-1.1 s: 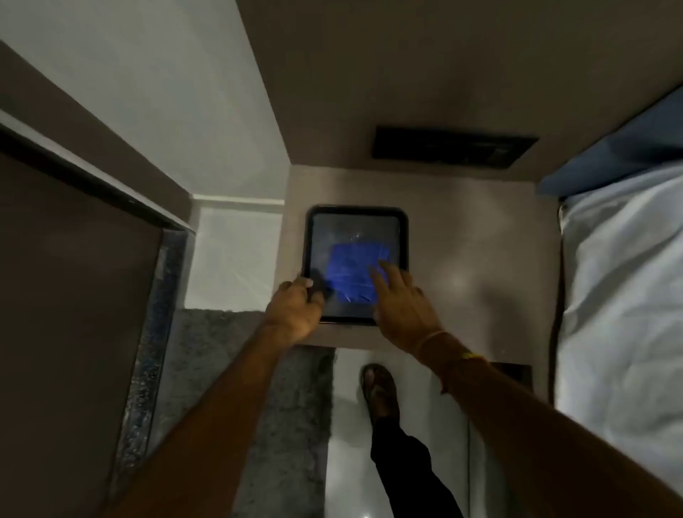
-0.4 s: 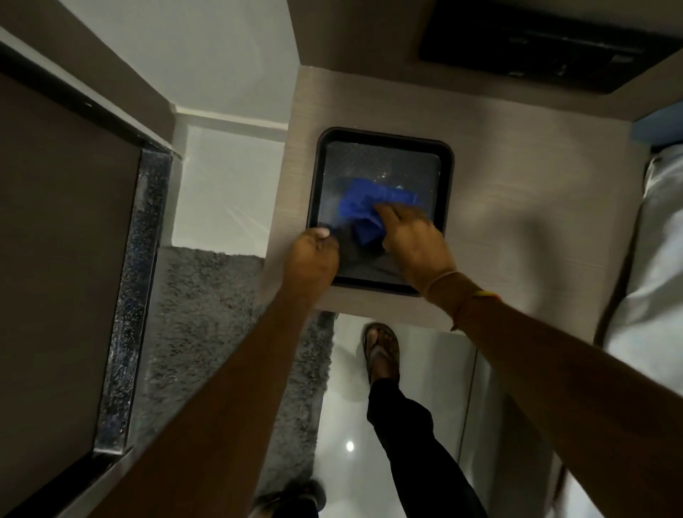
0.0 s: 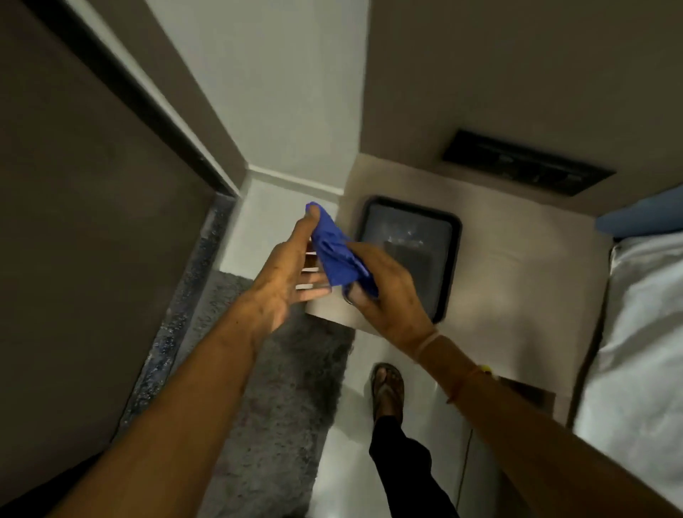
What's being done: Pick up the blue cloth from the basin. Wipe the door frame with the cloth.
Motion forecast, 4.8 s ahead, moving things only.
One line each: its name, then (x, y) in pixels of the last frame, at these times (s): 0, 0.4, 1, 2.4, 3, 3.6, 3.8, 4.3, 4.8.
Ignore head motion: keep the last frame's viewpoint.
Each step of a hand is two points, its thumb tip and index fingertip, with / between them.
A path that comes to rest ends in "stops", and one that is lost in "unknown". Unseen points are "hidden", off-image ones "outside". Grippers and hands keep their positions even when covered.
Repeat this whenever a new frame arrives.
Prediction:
right hand: (347, 284)/(345, 246) outside unknown

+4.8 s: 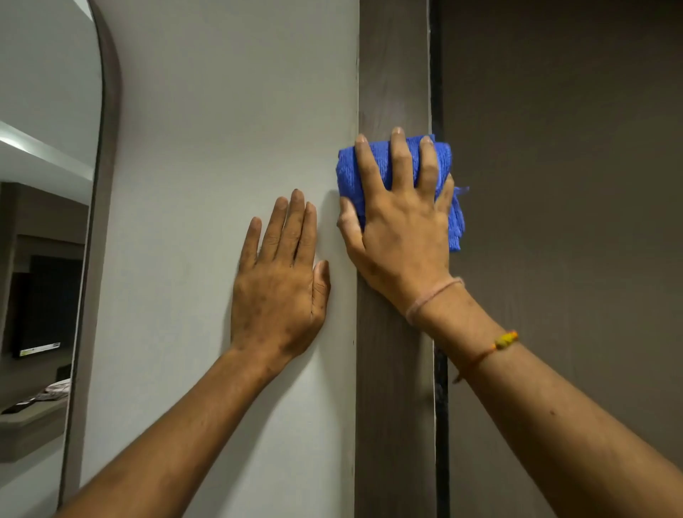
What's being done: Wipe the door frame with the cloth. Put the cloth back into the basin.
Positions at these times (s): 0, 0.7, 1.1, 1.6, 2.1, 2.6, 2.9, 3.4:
blue cloth: (398, 192) (400, 281) (398, 239) (396, 265) (395, 265) (527, 461) outside hidden
left hand: (324, 258)/(306, 202) (321, 265)/(306, 207) (320, 264)/(306, 208) (321, 264)/(305, 208) (318, 267)/(304, 211) outside/(537, 516) outside unknown
right hand: (341, 200)/(364, 140) (340, 295)/(368, 231) (342, 253)/(369, 191) (339, 279)/(365, 218) (338, 281)/(363, 219) (498, 481)/(545, 396) outside unknown

